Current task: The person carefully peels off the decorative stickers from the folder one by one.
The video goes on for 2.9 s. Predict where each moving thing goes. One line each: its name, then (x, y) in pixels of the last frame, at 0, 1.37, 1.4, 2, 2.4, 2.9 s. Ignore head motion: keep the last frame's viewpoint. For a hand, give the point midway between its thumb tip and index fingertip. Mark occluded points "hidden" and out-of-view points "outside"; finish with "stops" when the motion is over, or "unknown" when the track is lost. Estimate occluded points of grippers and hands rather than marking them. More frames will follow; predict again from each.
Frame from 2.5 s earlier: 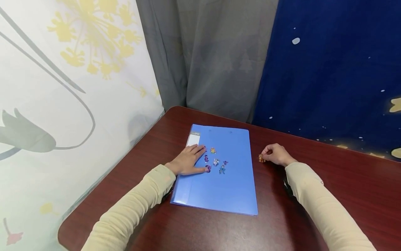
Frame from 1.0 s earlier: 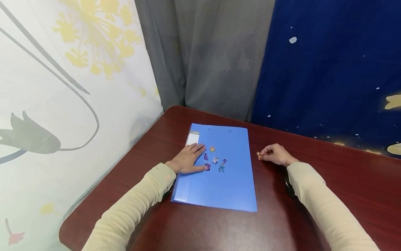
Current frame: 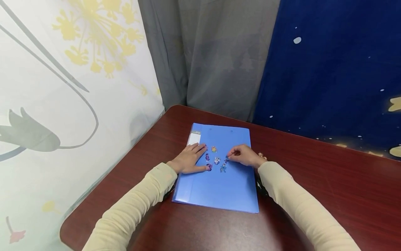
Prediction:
small purple star sticker: (226, 161) (226, 162) (226, 162) (226, 161) (227, 161) (238, 158)
right hand: (226, 158) (223, 161) (223, 161) (222, 161) (225, 159) (235, 157)

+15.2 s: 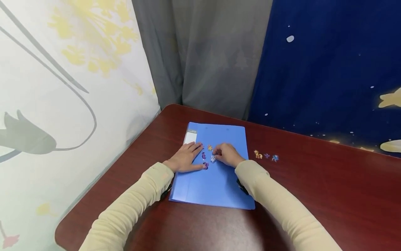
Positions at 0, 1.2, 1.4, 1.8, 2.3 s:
white pony sticker: (213, 159) (212, 160) (213, 160) (215, 158) (256, 153)
right hand: (210, 156) (210, 159) (211, 160) (215, 157) (254, 150)

